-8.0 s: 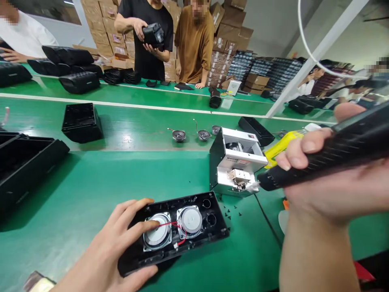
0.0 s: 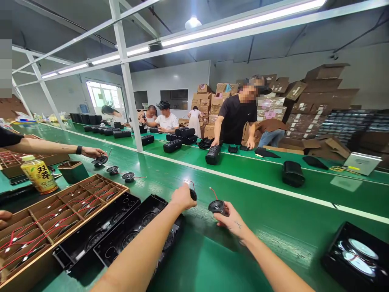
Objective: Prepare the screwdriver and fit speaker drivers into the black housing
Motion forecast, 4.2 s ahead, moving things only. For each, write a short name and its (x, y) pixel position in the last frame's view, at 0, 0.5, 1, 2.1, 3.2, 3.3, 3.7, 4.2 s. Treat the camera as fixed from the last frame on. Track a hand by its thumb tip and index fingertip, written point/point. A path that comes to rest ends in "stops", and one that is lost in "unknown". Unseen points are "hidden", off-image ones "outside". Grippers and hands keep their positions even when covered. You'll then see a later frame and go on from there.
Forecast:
round speaker driver with red wire: (217, 208) (267, 249) hidden outside hidden hidden outside outside
round speaker driver with red wire: (192, 195) (202, 264) outside outside outside outside outside outside
left hand: (194, 198)/(189, 192) (197, 273)/(204, 255) outside outside outside outside outside outside
right hand: (214, 210)/(214, 206) (270, 262)/(258, 240) unknown

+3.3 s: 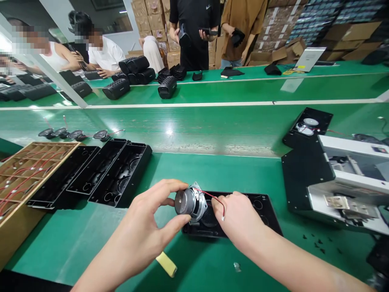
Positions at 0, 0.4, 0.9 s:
round speaker driver with red wire: (190, 202) (216, 213) (217, 212)
left hand: (185, 210)/(193, 190) (206, 221)/(219, 214) (209, 224)/(222, 219)
right hand: (212, 204)/(220, 209) (243, 220)/(237, 217) (245, 218)/(239, 218)

